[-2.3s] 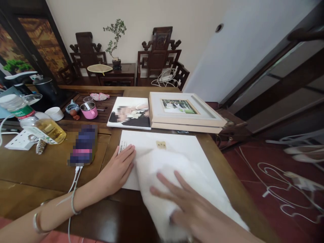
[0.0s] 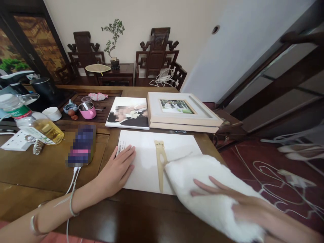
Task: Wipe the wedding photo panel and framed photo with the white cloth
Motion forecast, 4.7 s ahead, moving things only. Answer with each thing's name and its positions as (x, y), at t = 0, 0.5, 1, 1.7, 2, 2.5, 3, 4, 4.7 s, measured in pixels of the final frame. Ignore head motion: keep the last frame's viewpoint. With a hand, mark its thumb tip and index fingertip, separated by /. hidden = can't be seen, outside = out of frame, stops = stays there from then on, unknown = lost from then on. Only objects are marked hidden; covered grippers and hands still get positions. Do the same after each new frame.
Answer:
white fluffy cloth: (177, 151) (197, 158) (193, 170) (187, 188) (171, 144) (169, 185) (164, 173) (166, 191) (155, 142)
left hand: (133, 166)/(140, 155) (133, 166)/(140, 154) (133, 166)/(141, 154) (133, 166)/(140, 153) (132, 166)/(138, 152) (129, 164)/(137, 151) (126, 163)/(137, 149) (131, 161)/(138, 146) (131, 165)/(140, 154)

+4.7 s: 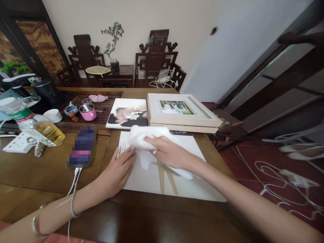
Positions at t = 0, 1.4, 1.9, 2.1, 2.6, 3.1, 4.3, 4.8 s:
white fluffy cloth: (154, 143) hidden (189, 146) (201, 171) (181, 150) (177, 198) (160, 145) (170, 198)

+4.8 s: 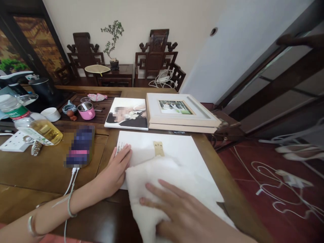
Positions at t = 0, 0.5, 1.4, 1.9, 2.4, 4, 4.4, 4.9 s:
white fluffy cloth: (168, 198) (149, 147) (138, 142) (199, 156) (226, 149) (208, 192) (181, 150) (174, 176)
left hand: (124, 165)/(136, 151) (125, 156)/(130, 140) (129, 164)/(139, 156) (129, 165)/(138, 154) stops
right hand: (171, 234)/(162, 240) (146, 175)/(134, 169) (143, 158)/(127, 154) (208, 179)/(193, 179) (220, 179)/(217, 190) (225, 218)/(201, 206) (184, 175)/(170, 171) (189, 206)/(172, 205)

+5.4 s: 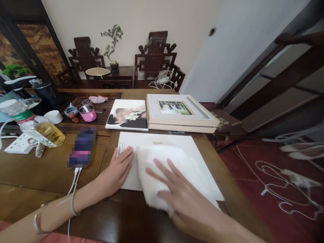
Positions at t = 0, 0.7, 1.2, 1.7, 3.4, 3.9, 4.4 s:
white fluffy cloth: (171, 177) (157, 148) (162, 162) (162, 191) (191, 149) (213, 195) (190, 173)
left hand: (130, 166)/(138, 154) (128, 163)/(137, 151) (128, 162)/(135, 149) (129, 161)/(133, 144) (131, 166)/(137, 153) stops
right hand: (172, 204)/(158, 201) (154, 173)/(141, 164) (174, 187)/(154, 181) (175, 225)/(148, 225) (195, 163)/(187, 158) (233, 229)/(209, 207) unknown

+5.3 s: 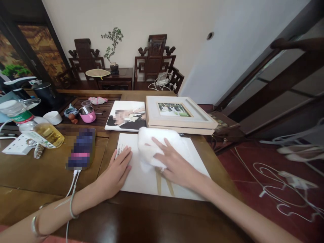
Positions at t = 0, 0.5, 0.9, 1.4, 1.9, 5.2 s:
white fluffy cloth: (161, 147) (164, 179) (160, 164) (155, 155) (166, 191) (200, 176)
right hand: (166, 167)/(153, 164) (162, 204)/(151, 202) (149, 191)/(143, 183) (155, 176)/(144, 171) (163, 225)/(152, 223) (220, 204)/(199, 195)

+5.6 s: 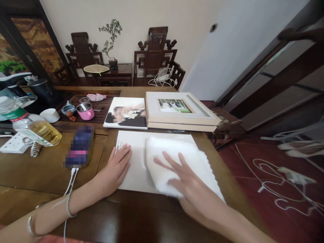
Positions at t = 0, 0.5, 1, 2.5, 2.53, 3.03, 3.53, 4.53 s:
white fluffy cloth: (178, 166) (164, 145) (171, 198) (160, 168) (158, 161) (153, 141) (209, 191) hidden
right hand: (183, 195)/(166, 195) (174, 169)/(155, 163) (166, 224)/(159, 235) (177, 189)/(158, 192) (175, 182)/(156, 183) (150, 143)/(141, 145) (223, 219)/(202, 216) unknown

